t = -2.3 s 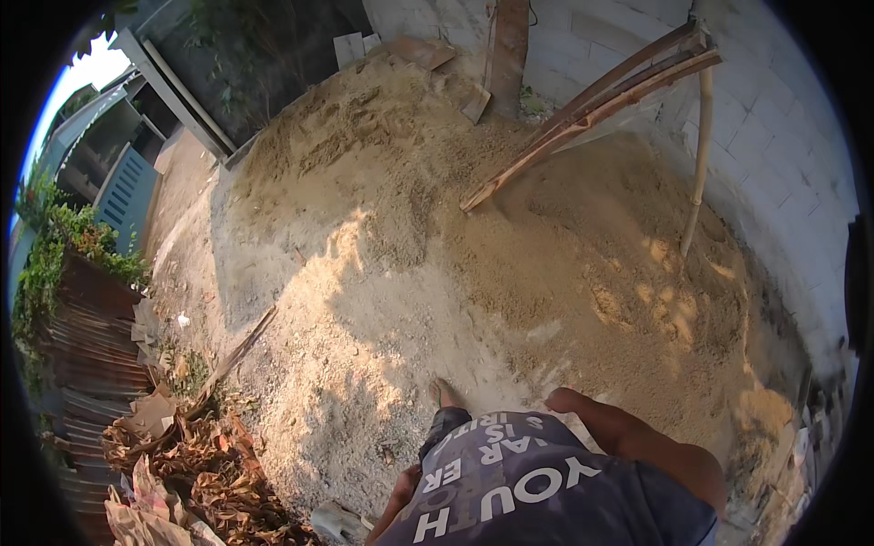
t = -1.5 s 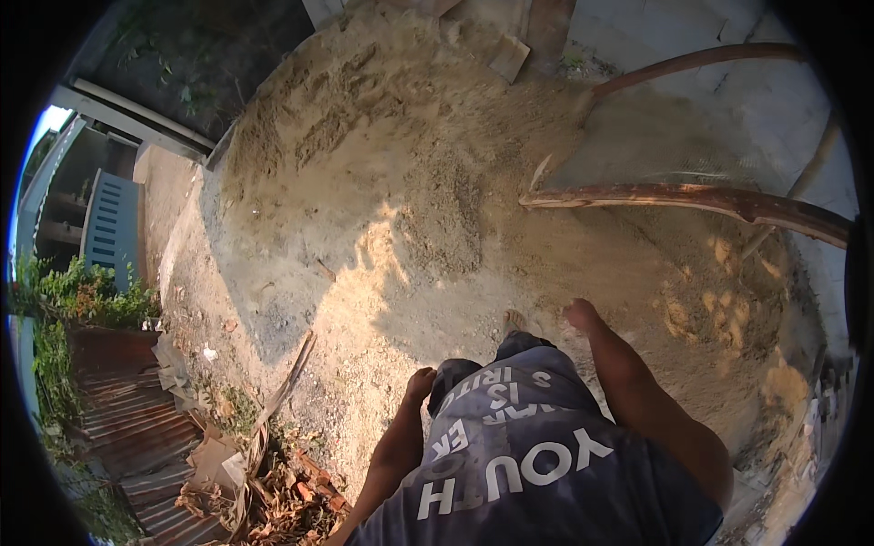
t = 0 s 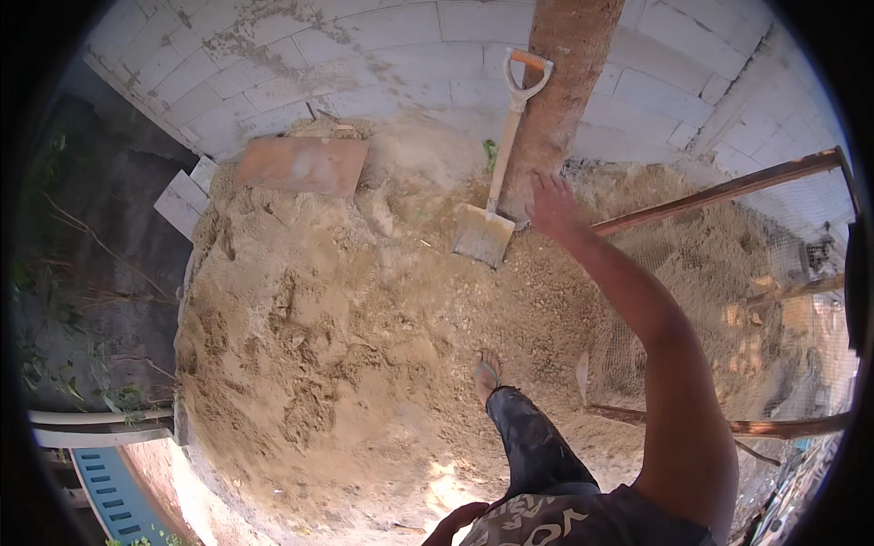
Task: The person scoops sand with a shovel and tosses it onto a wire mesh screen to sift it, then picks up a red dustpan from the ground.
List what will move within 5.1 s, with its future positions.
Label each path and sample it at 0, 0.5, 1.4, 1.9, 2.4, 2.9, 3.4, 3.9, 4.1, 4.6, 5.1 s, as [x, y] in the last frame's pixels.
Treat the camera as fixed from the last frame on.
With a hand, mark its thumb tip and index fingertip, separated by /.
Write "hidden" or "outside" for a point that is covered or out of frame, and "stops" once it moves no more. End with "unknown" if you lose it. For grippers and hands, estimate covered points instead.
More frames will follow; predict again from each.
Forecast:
square shovel with D-grip handle: [504, 157] [487, 187] [411, 502] [462, 532] [517, 521] [577, 517] [595, 488] [597, 490] [567, 508] [521, 489] [583, 425]
left hand: [483, 508]/[488, 504] [442, 461]/[449, 461] [386, 498]/[410, 497] [428, 525]/[436, 531] [509, 510]/[511, 518] [585, 499]/[582, 504] [599, 469]/[596, 472] [601, 471]/[599, 473] [573, 488]/[570, 491] [541, 473]/[538, 476] [690, 494]/[682, 487]
right hand: [532, 205]/[533, 171] [504, 115]/[508, 99] outside outside outside outside [660, 541]/[656, 544] [656, 543]/[654, 545] outside outside [603, 544]/outside

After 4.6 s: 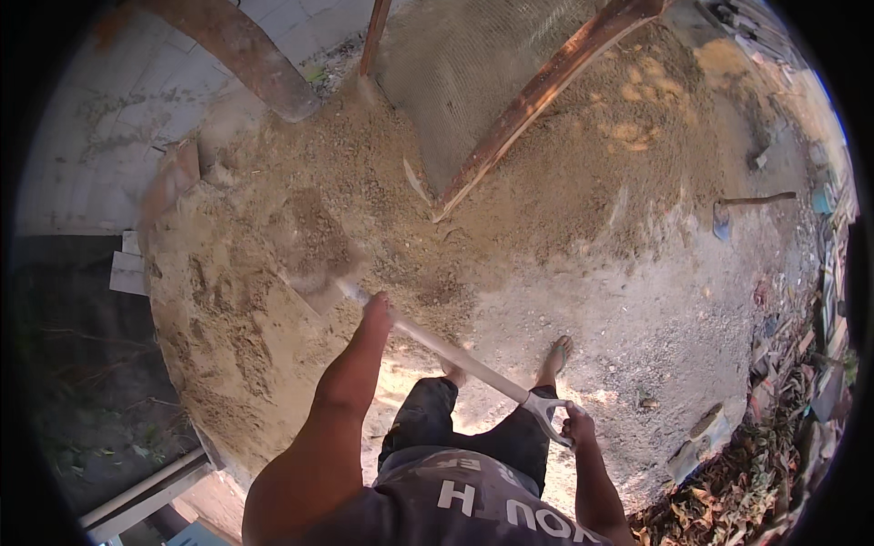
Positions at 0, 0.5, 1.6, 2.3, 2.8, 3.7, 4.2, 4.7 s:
square shovel with D-grip handle: [417, 333] [383, 225] [526, 339] [449, 371] [388, 131] [332, 410] [348, 421] [506, 411]
left hand: [385, 291]/[384, 297] [349, 138]/[339, 143] [503, 315]/[502, 319] [420, 338]/[418, 342] [393, 39]/[354, 41] [292, 382]/[302, 387] [298, 380]/[304, 391] [501, 385]/[499, 387]
right hand: [571, 401]/[566, 414] [529, 367]/[512, 383] [651, 366]/[645, 384] [579, 420]/[572, 436] [481, 346]/[457, 370] [512, 409]/[526, 416] [529, 448]/[524, 464] [614, 498]/[602, 504]

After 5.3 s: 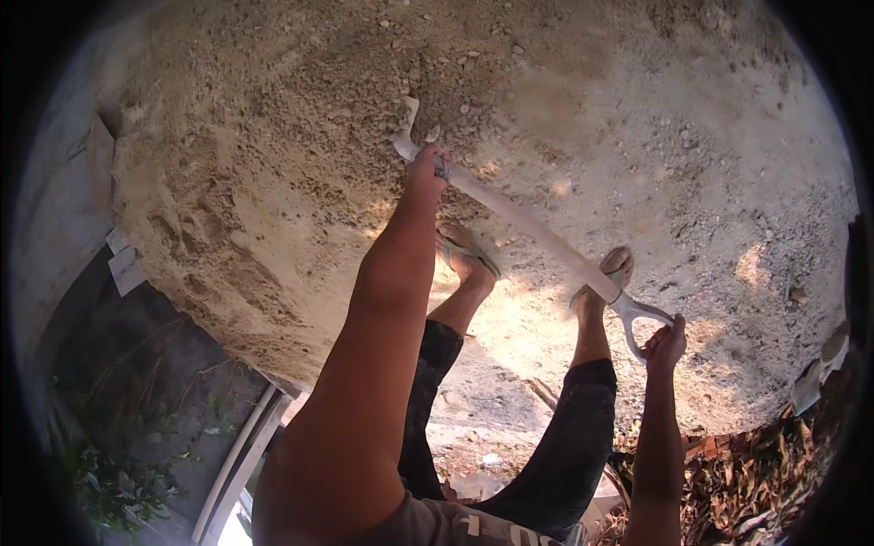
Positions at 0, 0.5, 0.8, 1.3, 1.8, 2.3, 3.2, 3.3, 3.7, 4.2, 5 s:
square shovel with D-grip handle: [485, 195] [452, 298] [117, 205] hidden [282, 469] [310, 479] hidden hidden hidden hidden hidden
left hand: [439, 146]/[438, 154] [398, 214]/[396, 224] unknown
right hand: [683, 317]/[669, 337] [669, 431]/[651, 452] [558, 464]/[520, 471] outside/[646, 516] unknown

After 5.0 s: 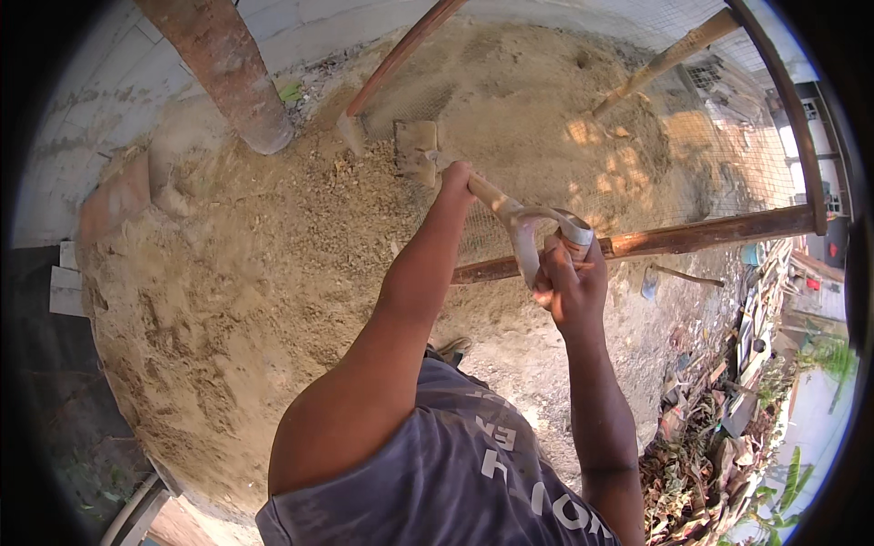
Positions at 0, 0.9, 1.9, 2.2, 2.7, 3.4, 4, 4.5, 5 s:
square shovel with D-grip handle: [481, 188] [477, 239] [439, 226] [437, 251] [411, 343] [422, 448] [418, 487] [394, 479] [399, 486]
left hand: [469, 162]/[468, 163] [468, 205]/[467, 207] [443, 190]/[442, 189] [437, 215]/[435, 213] [410, 317]/[415, 315] outside outside unknown
right hand: [551, 243]/[548, 230] [598, 336]/[595, 325] [486, 297]/[492, 273] [507, 334]/[510, 313] [458, 409]/[470, 394] [442, 488]/[452, 480] [443, 504]/[451, 494] [424, 492]/[428, 486] [405, 496]/[417, 490]

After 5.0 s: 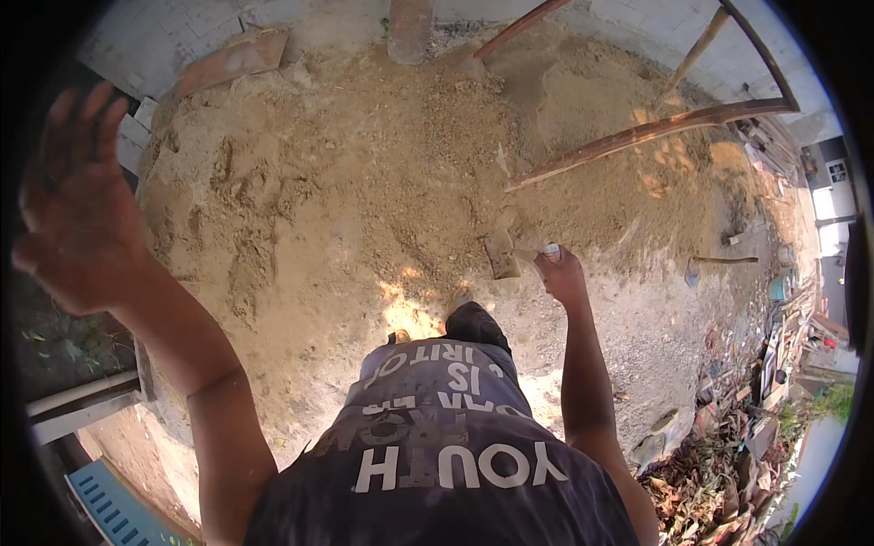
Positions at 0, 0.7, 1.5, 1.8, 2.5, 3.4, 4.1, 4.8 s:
square shovel with D-grip handle: [526, 255] [548, 192] [526, 56] [524, 21] [541, 69] [542, 70] [541, 77] [489, 42]
right hand: [533, 266]/[542, 273] [571, 180]/[577, 186] [601, 22]/[607, 26] outside [593, 79]/[601, 82] [630, 71]/[635, 66] [602, 61]/[614, 58] [533, 19]/[528, 11]

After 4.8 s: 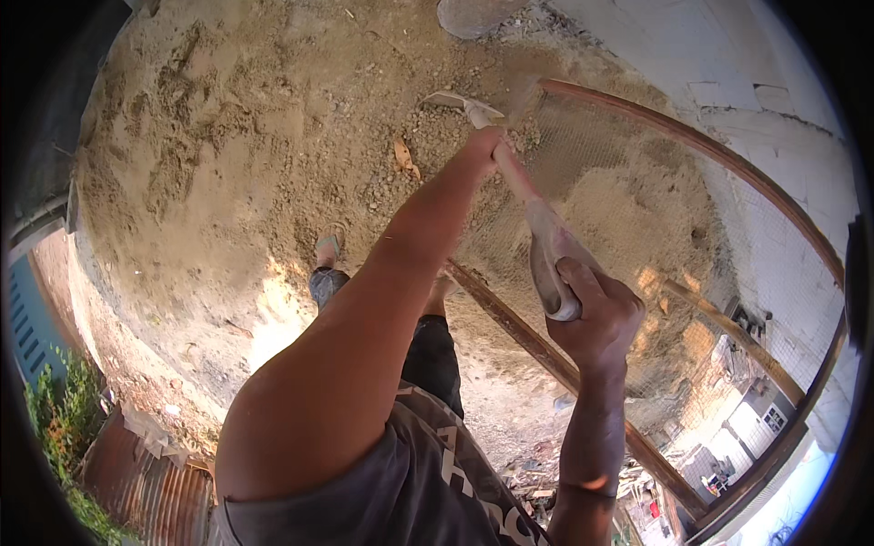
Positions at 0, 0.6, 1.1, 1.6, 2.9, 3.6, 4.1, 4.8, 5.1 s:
square shovel with D-grip handle: [505, 158] [422, 265] [438, 467] [429, 493] [470, 493] [558, 496] [512, 516] [376, 485] [348, 458]
left hand: [506, 128]/[503, 130] [440, 210]/[444, 213] [306, 266]/[298, 257] [361, 292]/[359, 292] [564, 437]/[562, 432] [515, 397]/[511, 393] [410, 466]/[405, 459] [309, 453]/[321, 440] [302, 444]/[310, 439]
right hand: [556, 284]/[569, 267] [431, 440]/[426, 434] outside [423, 513]/[427, 517] [476, 511]/[468, 512] [545, 499]/[554, 497] [501, 520]/[515, 513] [481, 515]/[480, 507] [460, 433]/[462, 432]

